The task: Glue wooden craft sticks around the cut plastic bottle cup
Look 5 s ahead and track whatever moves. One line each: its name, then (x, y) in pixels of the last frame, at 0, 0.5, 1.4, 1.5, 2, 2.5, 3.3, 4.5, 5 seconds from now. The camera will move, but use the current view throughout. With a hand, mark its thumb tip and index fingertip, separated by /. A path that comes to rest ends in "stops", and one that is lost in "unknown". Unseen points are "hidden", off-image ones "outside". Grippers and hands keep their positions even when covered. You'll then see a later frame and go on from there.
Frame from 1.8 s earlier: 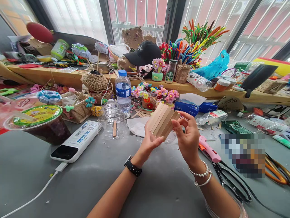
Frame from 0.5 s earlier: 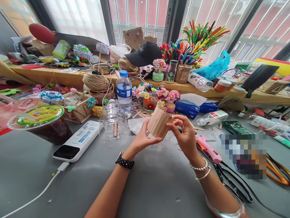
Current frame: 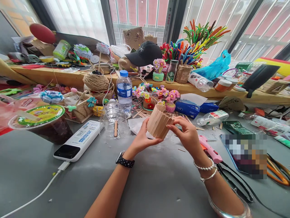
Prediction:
plastic cup covered with craft sticks: (159, 123) (156, 129) stops
left hand: (162, 140)/(153, 117) (160, 146)/(153, 122) (163, 143)/(153, 120) (163, 143)/(153, 120) (162, 144)/(150, 116) (157, 134)/(158, 132) (156, 133)/(157, 134) stops
right hand: (168, 127)/(170, 128) (161, 138)/(163, 140) (160, 139)/(162, 140) (161, 139)/(162, 140) (160, 138)/(160, 137) (160, 139)/(159, 138) (161, 137)/(160, 138) stops

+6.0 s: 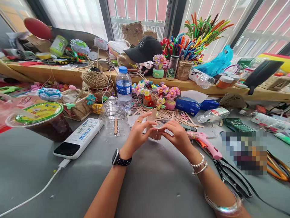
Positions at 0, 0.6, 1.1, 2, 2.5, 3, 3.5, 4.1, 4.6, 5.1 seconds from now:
wooden craft stick: hidden (177, 136) (175, 159) (177, 148) (174, 152) (171, 147) (174, 150) (174, 147) (174, 145) (174, 144)
pink hot glue gun: (203, 140) (203, 140) (203, 140) (203, 140) (200, 137) (200, 137) (207, 133) (205, 133) (199, 135) (199, 135)
left hand: (155, 128)/(157, 125) (156, 129)/(156, 136) (179, 159)/(172, 156) (176, 153)/(175, 145) (170, 151)/(169, 153) (169, 150)/(167, 150) (172, 146)/(168, 151) (167, 143)/(166, 148) (167, 146)/(167, 148) (167, 146)/(169, 144)
right hand: (160, 132)/(161, 132) (187, 139)/(186, 137) (184, 154)/(182, 154) (183, 158)/(184, 163) (200, 137)/(198, 144) (197, 142)/(204, 141) (204, 139)/(212, 136) (202, 138)/(210, 135) (196, 141)/(201, 140) (196, 141)/(203, 144)

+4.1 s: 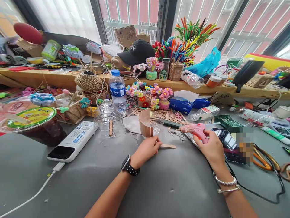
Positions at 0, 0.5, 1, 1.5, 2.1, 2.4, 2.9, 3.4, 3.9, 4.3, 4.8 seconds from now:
pink hot glue gun: (196, 130) (190, 133) (190, 132) (188, 134) stops
left hand: (161, 142)/(160, 147) (161, 145)/(162, 147) (161, 145)/(163, 143) (164, 145)/(162, 145) (163, 147)/(160, 145) stops
right hand: (194, 136)/(201, 132) (188, 139)/(193, 138) (188, 139)/(195, 141) (186, 140)/(193, 141) (187, 141)/(192, 143) (187, 142)/(191, 143) (187, 142)/(190, 143) (188, 141)/(191, 143) stops

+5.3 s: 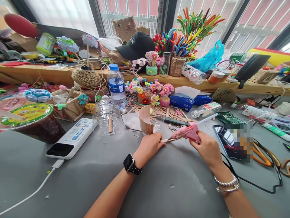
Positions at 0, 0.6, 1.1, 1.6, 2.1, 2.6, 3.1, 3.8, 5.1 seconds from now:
pink hot glue gun: (189, 132) (190, 132) (191, 131) (192, 131) (193, 131) (195, 131) stops
right hand: (192, 138)/(195, 139) (192, 137)/(195, 139) (193, 136)/(196, 138) (194, 136)/(198, 138) (196, 136)/(199, 138) (196, 135)/(199, 136) (196, 135)/(200, 137) (199, 135)/(203, 138) (196, 137)/(204, 138)

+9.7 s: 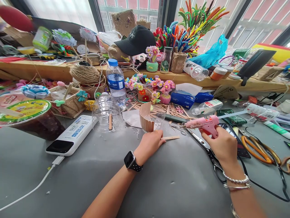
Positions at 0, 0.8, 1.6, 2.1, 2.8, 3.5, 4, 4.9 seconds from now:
pink hot glue gun: (205, 124) (188, 130) (186, 131) (186, 131) (187, 130) (189, 129) (193, 128) (187, 131)
right hand: (202, 130)/(210, 134) (189, 136)/(194, 136) (190, 136)/(191, 136) (190, 136)/(191, 135) (191, 136)/(192, 136) (193, 135)/(195, 135) (195, 134)/(199, 134) (189, 135)/(193, 136)

